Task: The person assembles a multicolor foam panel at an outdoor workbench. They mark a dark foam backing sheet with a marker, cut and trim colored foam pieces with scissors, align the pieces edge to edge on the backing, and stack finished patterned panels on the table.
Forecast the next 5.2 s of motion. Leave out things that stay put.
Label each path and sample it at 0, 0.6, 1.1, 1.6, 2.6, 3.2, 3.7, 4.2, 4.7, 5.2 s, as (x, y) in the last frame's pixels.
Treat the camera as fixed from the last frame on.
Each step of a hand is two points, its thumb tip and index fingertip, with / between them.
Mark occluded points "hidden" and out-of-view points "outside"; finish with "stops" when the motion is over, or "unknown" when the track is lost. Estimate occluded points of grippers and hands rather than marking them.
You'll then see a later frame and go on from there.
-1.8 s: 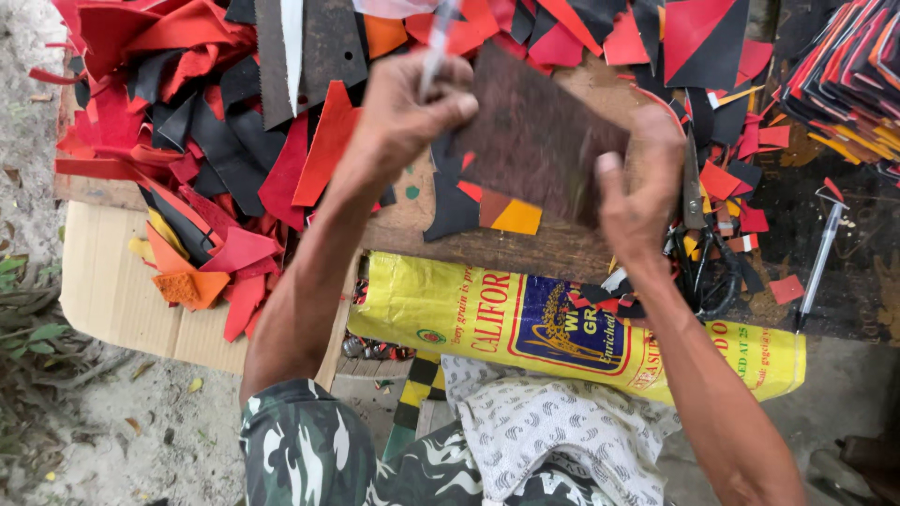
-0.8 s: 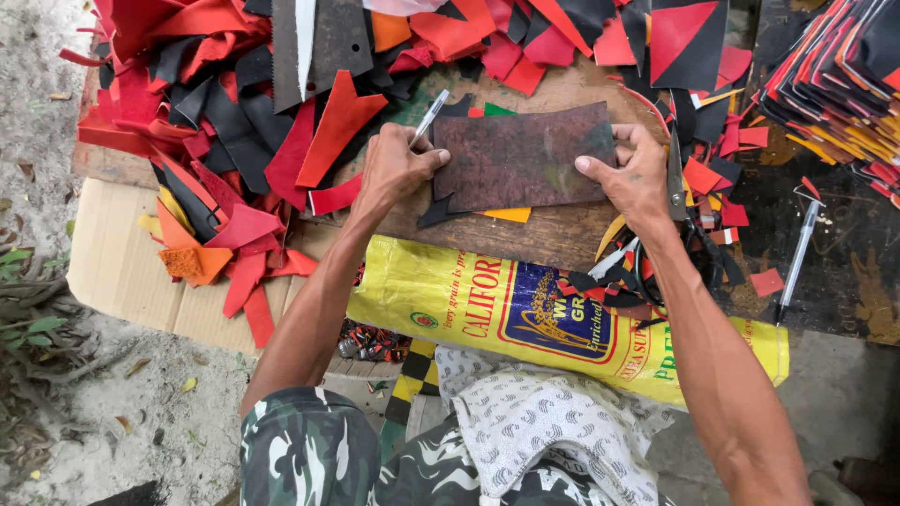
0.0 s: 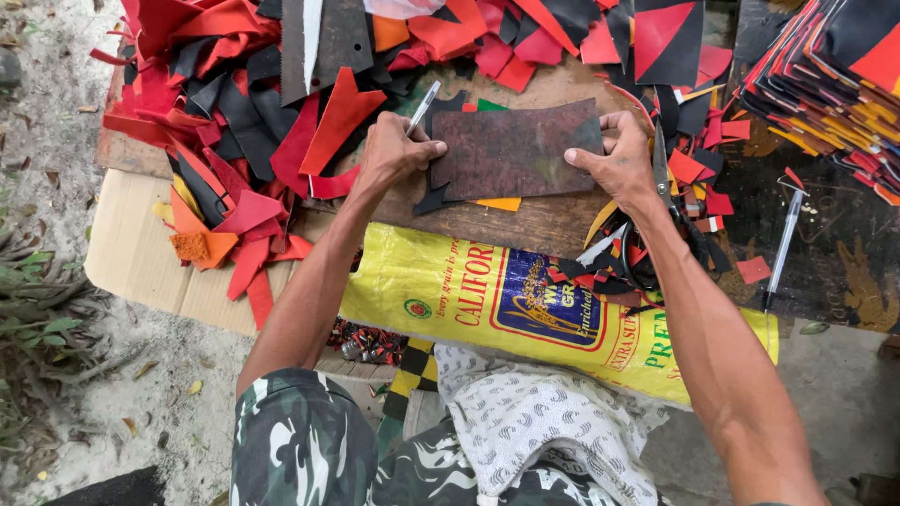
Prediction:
left hand: (450, 142)/(433, 148) (444, 143)/(428, 150) (446, 141)/(429, 149) (446, 142)/(429, 149) (440, 156)/(423, 163) stops
right hand: (550, 139)/(583, 103) (546, 137)/(579, 103) (543, 136)/(577, 100) (543, 135)/(577, 100) (568, 155)/(595, 132) (571, 164)/(596, 141) stops

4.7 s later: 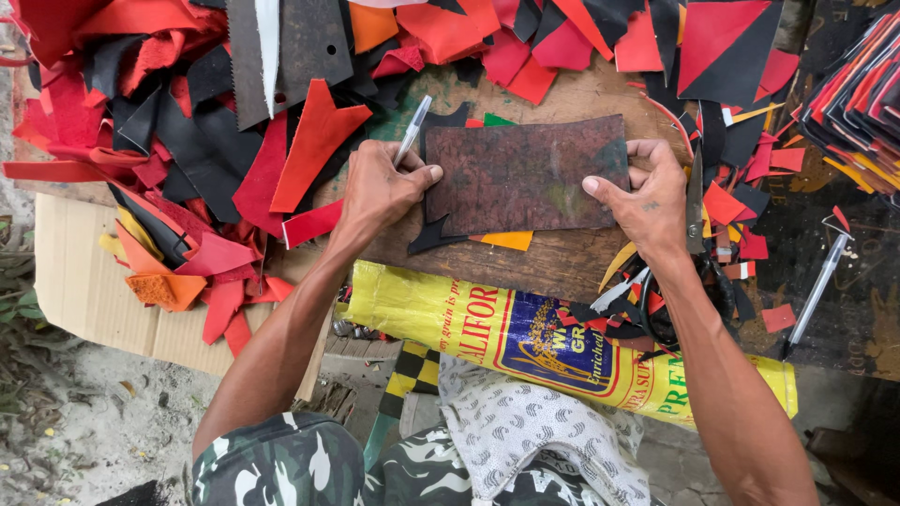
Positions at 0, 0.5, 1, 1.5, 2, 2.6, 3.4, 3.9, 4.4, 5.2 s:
dark brown rectangular backing sheet: (526, 176) (526, 176) (527, 175) (527, 175) (528, 172) (656, 136) (683, 99) stops
black foam piece with red strip: (429, 235) (429, 235) (429, 235) (429, 235) (429, 235) (429, 235) (429, 235) (450, 176) (493, 188) (494, 202)
green, brown and yellow foam panel: (506, 239) (506, 239) (506, 239) (506, 239) (506, 239) (506, 239) (506, 239) (506, 239) (564, 191) (539, 195)
left hand: (436, 171)/(418, 178) (436, 170)/(419, 175) (434, 168)/(417, 177) (426, 160)/(413, 154) (435, 167)/(413, 153) (420, 158)/(404, 141) (438, 168)/(411, 117) (449, 160)/(416, 104) (509, 149)/(501, 121) (521, 155)/(524, 143)
right hand: (587, 179)/(621, 153) (588, 179)/(622, 152) (589, 176)/(623, 149) (589, 177)/(622, 148) (602, 173)/(634, 141) (712, 214)/(793, 167) (596, 202)/(611, 153) (546, 192)/(573, 145) (597, 180)/(605, 141) (538, 177)/(533, 141)

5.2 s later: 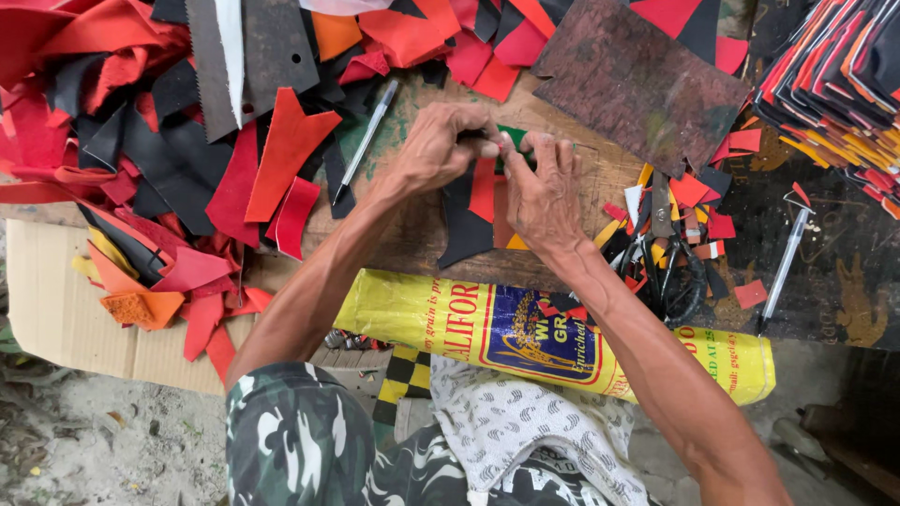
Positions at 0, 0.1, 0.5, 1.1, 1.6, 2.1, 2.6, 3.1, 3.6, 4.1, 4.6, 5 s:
black foam piece with red strip: (468, 200) (469, 202) (471, 197) (471, 198) (476, 188) (481, 203) (481, 205) (409, 205) (426, 180) (456, 163) (444, 169) (448, 164)
green, brown and yellow foam panel: (512, 190) (514, 188) (530, 181) (532, 180) (535, 178) (533, 176) (534, 175) (526, 188) (531, 165) (519, 169) (507, 176) (507, 172)
left hand: (492, 152)/(493, 141) (494, 169)/(495, 155) (488, 177)/(485, 140) (482, 183)/(476, 157) (484, 215)/(476, 190) (490, 220)/(496, 191) (487, 226)/(493, 192) (423, 237)/(395, 160) (428, 208)/(418, 158) (451, 192)/(440, 131) (442, 197)/(429, 136) (444, 197)/(434, 135)
right hand: (510, 173)/(502, 138) (510, 173)/(502, 136) (503, 181)/(504, 137) (504, 183)/(500, 133) (504, 188)/(508, 155) (501, 184)/(507, 132) (504, 184)/(504, 136) (523, 183)/(546, 116) (573, 242)/(572, 232) (505, 236)/(523, 171) (489, 230)/(503, 183) (480, 212)/(483, 172)

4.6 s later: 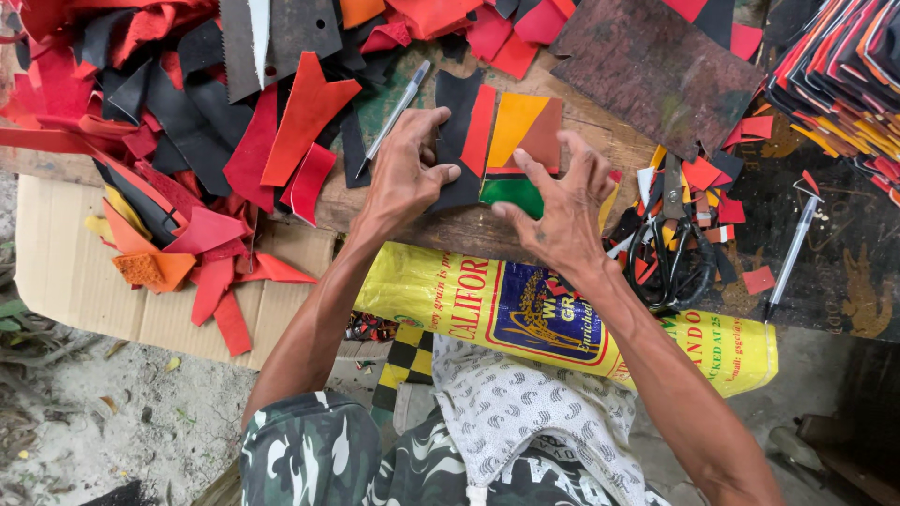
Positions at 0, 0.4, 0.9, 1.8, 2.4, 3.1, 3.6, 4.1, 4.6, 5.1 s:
dark brown rectangular backing sheet: (657, 67) (657, 67) (657, 67) (657, 67) (656, 70) (657, 91) (548, 150) (540, 149) stops
black foam piece with red strip: (461, 138) (466, 133) (467, 134) (467, 137) (437, 195) stops
green, brown and yellow foam panel: (520, 155) (520, 149) (520, 146) (513, 192) stops
left hand: (455, 174)/(445, 112) (457, 174)/(450, 111) (457, 178)/(451, 115) (461, 180)/(452, 119) (421, 138)/(419, 109) (428, 125)/(430, 110) (428, 133)/(431, 133) (450, 137)/(426, 135) (451, 139)/(428, 131) (448, 140)/(427, 108)
right hand: (500, 209)/(516, 160) (492, 191)/(497, 149) (491, 183)/(498, 134) (539, 162)/(552, 117) (715, 125)/(790, 86) (751, 119)/(778, 111) (606, 152)/(639, 115) (599, 153)/(635, 123) (596, 177)/(644, 129) (536, 198)/(534, 162)

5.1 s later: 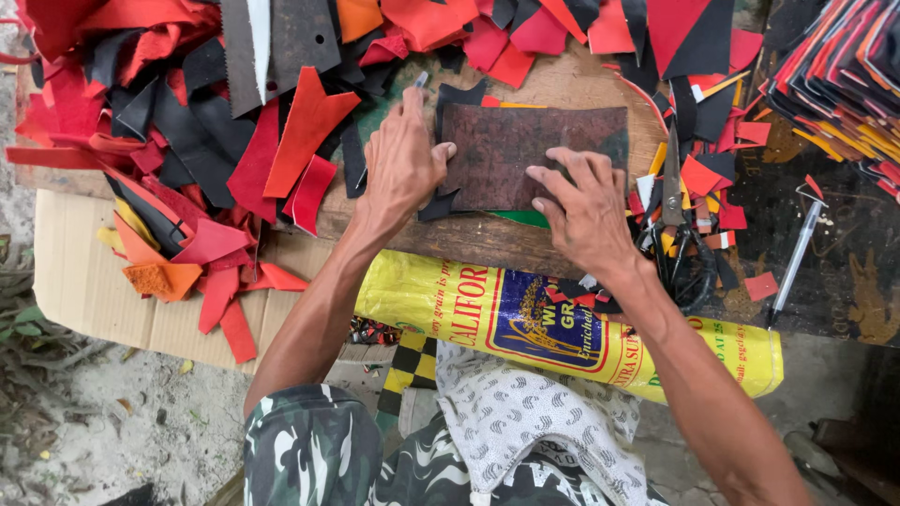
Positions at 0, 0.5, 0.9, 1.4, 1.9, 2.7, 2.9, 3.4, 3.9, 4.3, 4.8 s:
left hand: (448, 149)/(427, 118) (437, 166)/(453, 116) (433, 172)/(452, 113) (436, 168)/(451, 111) (426, 168)/(429, 123) (436, 208)/(432, 187) (441, 205)/(436, 187) (441, 207)/(437, 183) (445, 144)/(431, 100) (436, 145)/(438, 106) (452, 172)/(455, 122)
right hand: (536, 205)/(534, 169) (519, 217)/(521, 150) (512, 219)/(508, 147) (509, 212)/(511, 141) (505, 194)/(507, 142) (491, 183)/(490, 133) stops

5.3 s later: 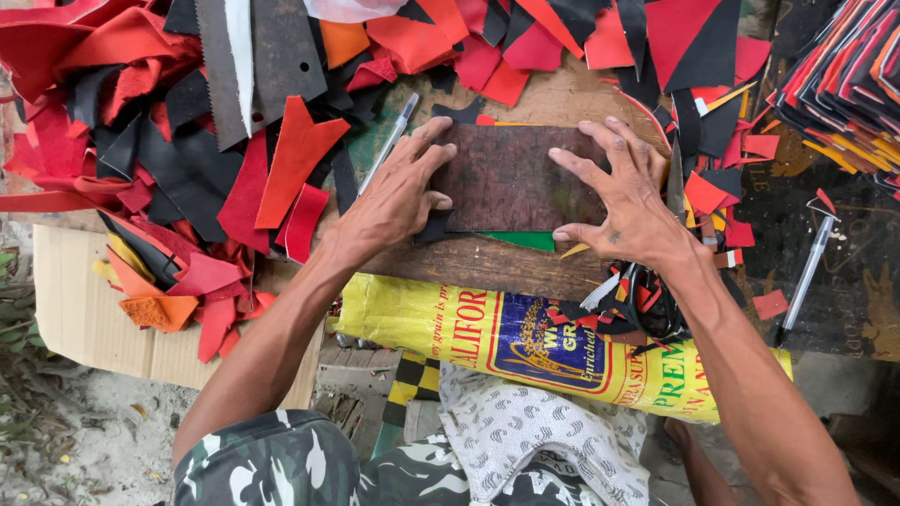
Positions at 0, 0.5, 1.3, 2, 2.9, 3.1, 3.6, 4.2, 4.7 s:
left hand: (443, 205)/(450, 152) (444, 203)/(452, 151) (438, 203)/(467, 156) (437, 202)/(472, 158) (429, 223)/(423, 216) (428, 231)/(422, 224) (444, 206)/(438, 187) (452, 157)/(432, 152) (454, 157)/(431, 152)
right hand: (555, 244)/(552, 158) (555, 245)/(555, 162) (553, 250)/(552, 235) (538, 248)/(544, 233) (478, 205)/(491, 140) (477, 202)/(491, 140) (477, 203)/(507, 137) (504, 206)/(513, 156) (561, 237)/(541, 198)

